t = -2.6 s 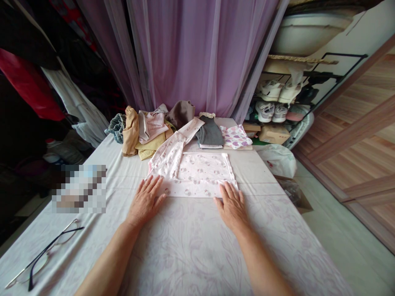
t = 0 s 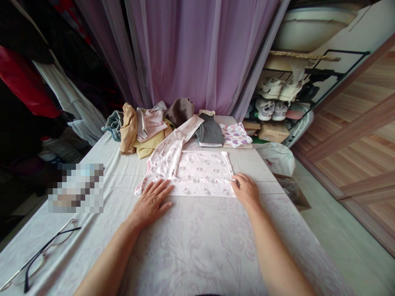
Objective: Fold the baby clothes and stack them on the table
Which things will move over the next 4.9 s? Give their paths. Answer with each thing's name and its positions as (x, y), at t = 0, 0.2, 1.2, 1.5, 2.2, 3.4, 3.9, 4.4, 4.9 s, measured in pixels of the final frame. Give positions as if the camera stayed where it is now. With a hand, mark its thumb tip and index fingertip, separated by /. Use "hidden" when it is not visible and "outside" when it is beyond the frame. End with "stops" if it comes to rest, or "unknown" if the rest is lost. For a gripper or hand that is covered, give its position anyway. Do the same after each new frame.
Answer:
right hand: (233, 180)/(231, 177) (233, 180)/(232, 181) (223, 186)/(220, 181) (223, 187)/(220, 181) (214, 195)/(216, 182) stops

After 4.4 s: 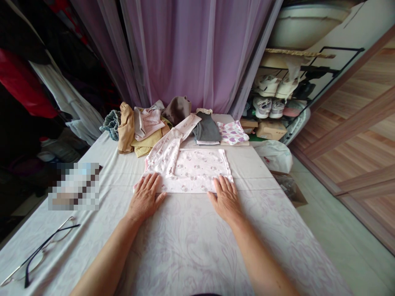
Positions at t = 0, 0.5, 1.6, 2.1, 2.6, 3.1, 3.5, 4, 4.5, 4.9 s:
left hand: (166, 193)/(161, 176) (165, 193)/(161, 177) (166, 195)/(165, 180) (167, 197)/(166, 181) (150, 186)/(151, 174) (140, 187)/(141, 177) (139, 188)/(144, 186) (138, 191)/(146, 189) (140, 191)/(145, 189) (141, 188)/(148, 183)

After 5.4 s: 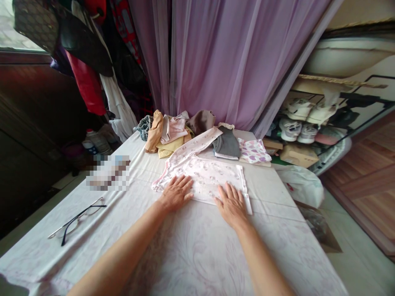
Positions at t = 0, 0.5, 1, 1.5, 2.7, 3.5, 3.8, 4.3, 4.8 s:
left hand: (193, 195)/(194, 182) (204, 190)/(205, 180) (186, 190)/(187, 178) (176, 185)/(179, 177) (154, 185)/(155, 186) (161, 190)/(166, 180) (167, 195)/(170, 183) stops
right hand: (216, 198)/(219, 186) (218, 198)/(221, 187) (218, 199)/(221, 187) (220, 197)/(221, 188) (191, 186)/(188, 179) (190, 186)/(188, 179) (189, 186)/(189, 177) (207, 193)/(209, 181) (222, 197)/(225, 186)

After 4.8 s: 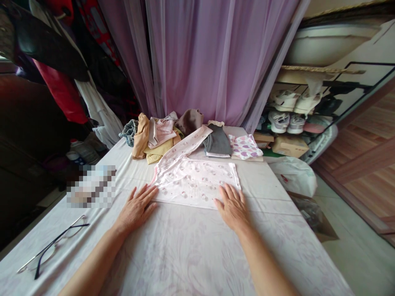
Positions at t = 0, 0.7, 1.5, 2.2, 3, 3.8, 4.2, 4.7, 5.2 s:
left hand: (156, 204)/(159, 190) (156, 205)/(159, 190) (159, 197)/(160, 192) (184, 195)/(182, 183) (184, 196)/(182, 183) (184, 196)/(183, 184) (184, 196)/(181, 182) (185, 195)/(181, 181) (181, 195)/(176, 181)
right hand: (216, 199)/(219, 187) (218, 199)/(219, 188) (216, 197)/(221, 187) (225, 190)/(225, 184) (226, 190)/(230, 185) (226, 192)/(227, 188) (219, 194)/(218, 182) (208, 202)/(210, 188) (212, 201)/(214, 188)

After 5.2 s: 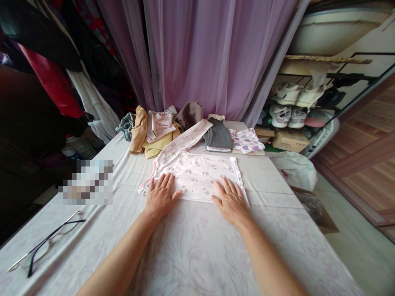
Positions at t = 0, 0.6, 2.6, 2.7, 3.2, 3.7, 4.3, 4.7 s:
left hand: (180, 190)/(175, 176) (180, 190)/(175, 177) (180, 190)/(175, 177) (180, 190)/(175, 177) (180, 190)/(175, 177) (179, 190)/(175, 177) (178, 191)/(174, 178) (162, 169)/(162, 166)

